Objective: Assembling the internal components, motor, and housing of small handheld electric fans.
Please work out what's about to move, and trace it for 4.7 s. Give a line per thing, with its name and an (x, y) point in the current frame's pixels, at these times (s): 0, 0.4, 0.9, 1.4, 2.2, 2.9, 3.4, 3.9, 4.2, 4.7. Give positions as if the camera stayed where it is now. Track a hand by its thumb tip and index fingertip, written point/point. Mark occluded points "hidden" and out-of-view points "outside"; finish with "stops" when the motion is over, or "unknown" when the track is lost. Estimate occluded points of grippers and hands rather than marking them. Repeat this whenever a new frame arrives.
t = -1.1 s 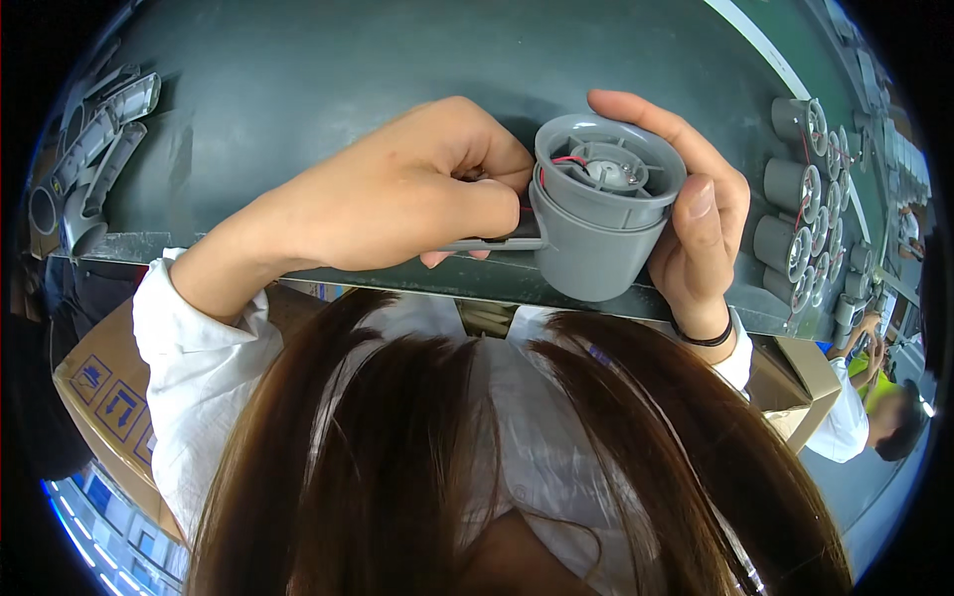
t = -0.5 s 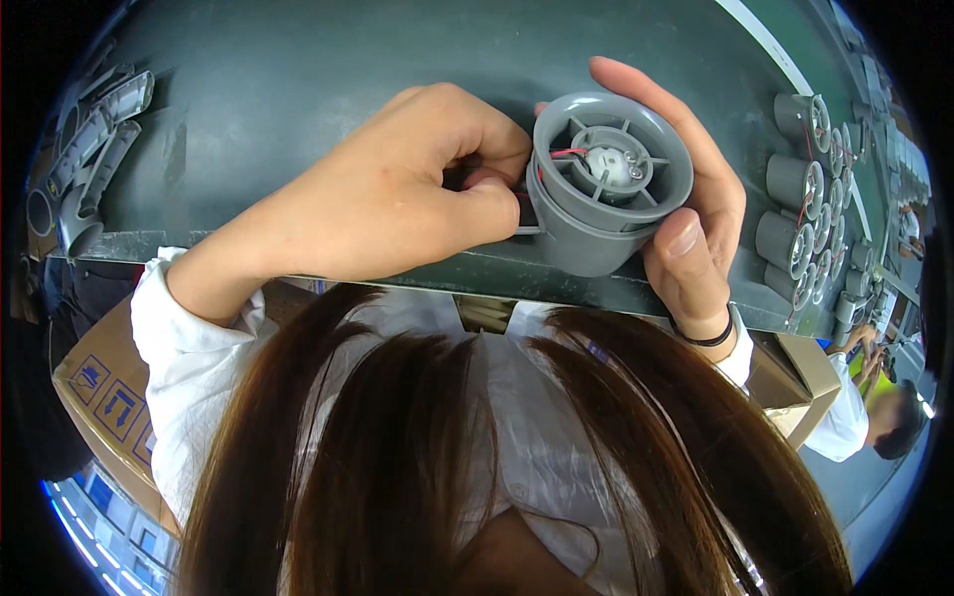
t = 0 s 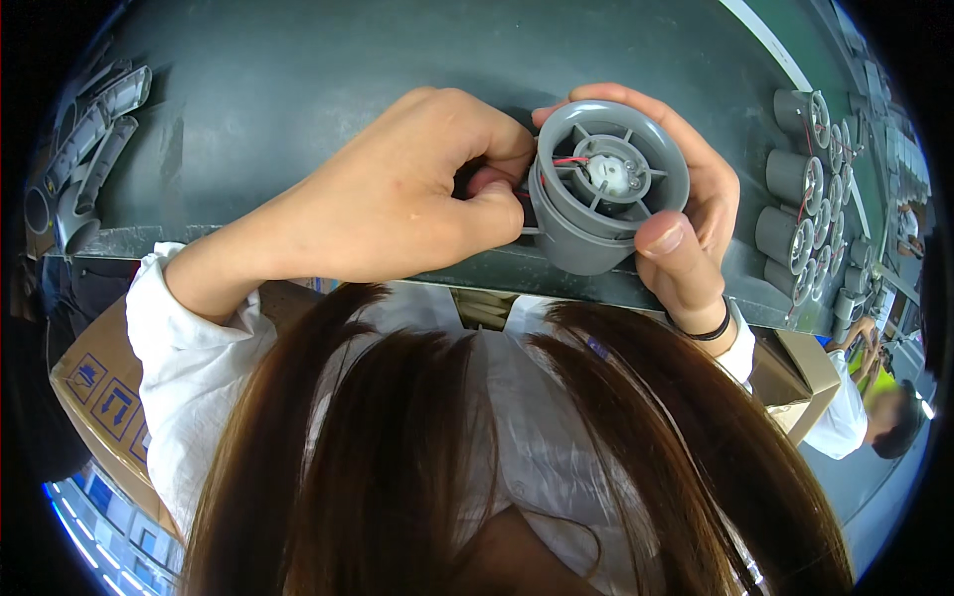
gray fan housing with motor: (596, 191) (595, 192) (594, 167) (580, 171) (593, 176) (573, 184) (554, 179) (596, 143) hidden hidden
left hand: (498, 200)/(481, 200) (491, 198)/(472, 199) (476, 165)/(493, 152) (492, 165)/(484, 157) (479, 136)/(478, 125) (421, 207)/(435, 190) (405, 233)/(422, 211) (454, 182)/(447, 117) unknown
right hand: (658, 231)/(573, 94) (641, 241)/(587, 97) (635, 232)/(608, 57) (540, 219)/(598, 60) (548, 216)/(595, 88) (543, 235)/(569, 99) (540, 222)/(547, 118) (553, 173)/(618, 99) (587, 148)/(618, 116) (617, 144)/(643, 113)

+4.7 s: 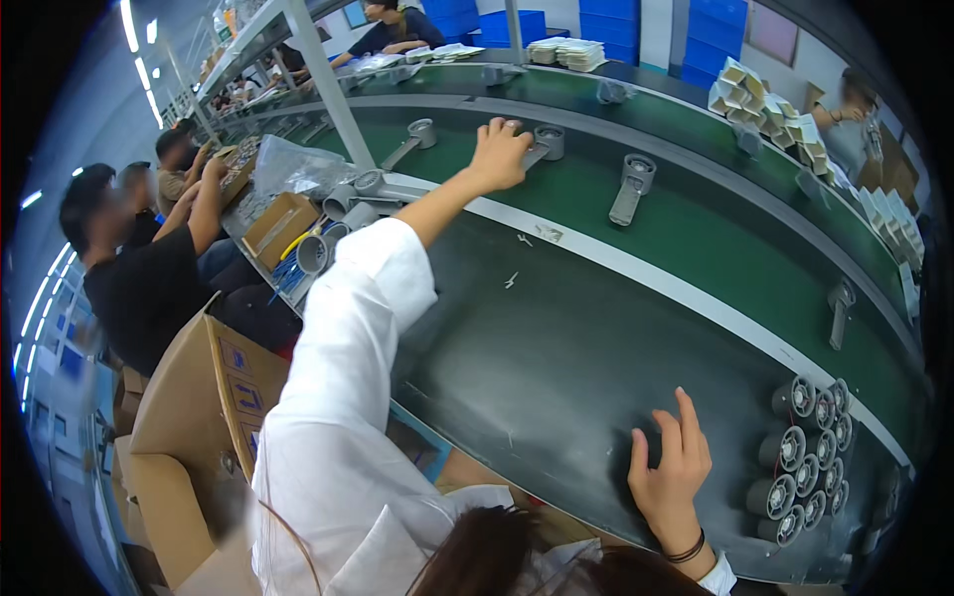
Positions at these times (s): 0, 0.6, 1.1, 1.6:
gray fan housing with motor: (543, 146) (520, 142) stops
empty gray fan housing: (352, 194) (357, 183) (562, 203) (681, 422)
left hand: (512, 166)/(519, 142) (407, 193)/(419, 178) (532, 185)/(525, 177) (617, 423)/(633, 388)
right hand: (645, 438)/(659, 419) (643, 441)/(661, 422) (666, 434)/(710, 387) (752, 412)/(701, 395)

